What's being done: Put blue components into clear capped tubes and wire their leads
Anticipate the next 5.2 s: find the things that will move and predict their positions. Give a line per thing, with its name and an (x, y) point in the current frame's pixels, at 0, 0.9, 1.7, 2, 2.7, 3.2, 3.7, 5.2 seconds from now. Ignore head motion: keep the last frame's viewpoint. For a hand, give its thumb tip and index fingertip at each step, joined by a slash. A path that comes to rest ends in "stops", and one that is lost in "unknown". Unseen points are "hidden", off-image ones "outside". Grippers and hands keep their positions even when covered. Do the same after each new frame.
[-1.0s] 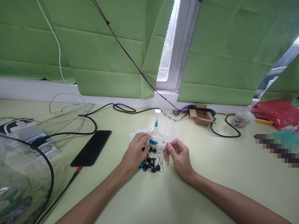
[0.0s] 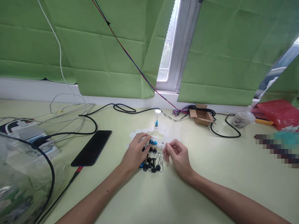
right hand: (166, 144)/(168, 151) (167, 142)/(168, 148) (165, 150)/(157, 139) (165, 150)/(156, 139) (163, 152)/(155, 142) (162, 152)/(155, 143) (162, 151)/(157, 145) (161, 150)/(159, 157)

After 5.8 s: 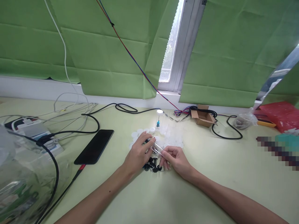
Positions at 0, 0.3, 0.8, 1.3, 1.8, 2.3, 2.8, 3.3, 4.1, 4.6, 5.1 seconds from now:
clear tube with blue components: (155, 147) (155, 148) (156, 147) (148, 140) (148, 138) (150, 139) stops
left hand: (150, 144)/(158, 142) (150, 145)/(159, 142) (151, 145)/(160, 143) (154, 139)/(150, 133) (152, 135)/(148, 135) (155, 140)/(151, 138) stops
right hand: (161, 151)/(164, 160) (160, 151)/(163, 160) (161, 150)/(165, 160) (168, 145)/(166, 152) (162, 150)/(160, 151) (161, 153)/(155, 148) (161, 154)/(155, 150) (160, 155)/(157, 157) stops

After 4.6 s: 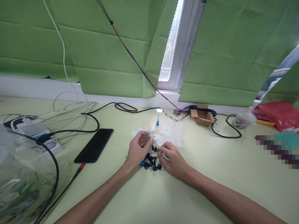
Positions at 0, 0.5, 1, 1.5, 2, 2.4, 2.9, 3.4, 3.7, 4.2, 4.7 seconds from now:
thin bent metal rod: hidden hidden hidden hidden hidden hidden hidden hidden hidden (160, 150) (161, 130)
right hand: (160, 155)/(156, 154) (160, 155)/(155, 155) (160, 155)/(156, 154) (159, 155)/(157, 155) (160, 155)/(157, 156) (159, 154)/(157, 156) (159, 153)/(157, 156) (158, 153)/(157, 157) (161, 154)/(158, 158) (161, 147)/(159, 153) (165, 135)/(164, 138)

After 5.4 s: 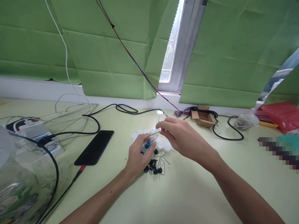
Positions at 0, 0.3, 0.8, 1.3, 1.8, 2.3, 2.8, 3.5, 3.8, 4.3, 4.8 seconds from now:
clear tube with blue components: (148, 144) (150, 146) (150, 147) (140, 136) (142, 137) (137, 135) stops
left hand: (154, 143)/(152, 138) (155, 146)/(155, 136) (156, 146)/(155, 136) (148, 136)/(146, 133) (146, 132)/(148, 134) (145, 132)/(142, 133) stops
right hand: (161, 129)/(156, 134) (159, 129)/(154, 128) (157, 129)/(154, 128) (160, 133)/(158, 132) (158, 149)/(154, 149) (156, 149)/(155, 154) (151, 149)/(147, 151) (148, 157)/(146, 159) (150, 156)/(148, 159) (149, 152)/(148, 155) (147, 147)/(143, 140)

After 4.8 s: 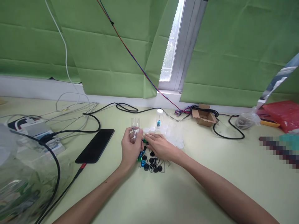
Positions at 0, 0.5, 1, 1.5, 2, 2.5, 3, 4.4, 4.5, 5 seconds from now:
clear tube with blue components: (135, 133) (138, 134) (139, 137) (139, 137) (140, 137) (148, 139) (149, 142) (152, 141) stops
white plastic tube cap: hidden hidden hidden hidden (153, 124) (155, 121) (155, 125) (159, 131) stops
left hand: (143, 130)/(140, 131) (142, 129)/(141, 132) (135, 129)/(142, 130) (136, 129)/(142, 130) (138, 130)/(144, 131) (145, 135)/(151, 132) (147, 136)/(152, 132) (149, 141)/(155, 135) stops
right hand: (147, 145)/(143, 139) (155, 142)/(143, 141) (156, 141)/(147, 141) (153, 141)/(147, 140) (154, 126)/(149, 124) (156, 121)/(151, 122) (152, 125)/(150, 126) (153, 130)/(158, 134) (153, 130)/(158, 133) (154, 130)/(160, 134)

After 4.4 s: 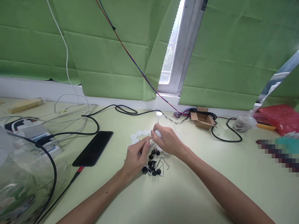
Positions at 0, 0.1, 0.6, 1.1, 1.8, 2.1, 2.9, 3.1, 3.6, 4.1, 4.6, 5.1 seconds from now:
white plastic tube cap: (158, 134) (158, 134) (157, 134) (157, 134) (158, 133) (158, 133) (158, 134) (158, 134) (158, 134) (156, 131) (152, 128) (151, 128)
left hand: (149, 143)/(154, 138) (149, 143)/(154, 138) (148, 144)/(154, 140) (148, 143)/(153, 145) (149, 140)/(148, 153) (149, 141)/(148, 154) (150, 142)/(149, 154) (150, 141)/(150, 153) (150, 141)/(150, 153) (145, 136)/(150, 149) (143, 134)/(151, 147) (143, 134)/(150, 147)
right hand: (152, 132)/(157, 136) (153, 133)/(158, 136) (154, 132)/(160, 136) (152, 132)/(156, 137) (151, 133)/(156, 137) (152, 133)/(156, 136) (153, 133)/(157, 137) (153, 132)/(157, 138) (153, 132)/(158, 137) (148, 133)/(150, 131) (145, 135)/(146, 125) (147, 134)/(146, 128)

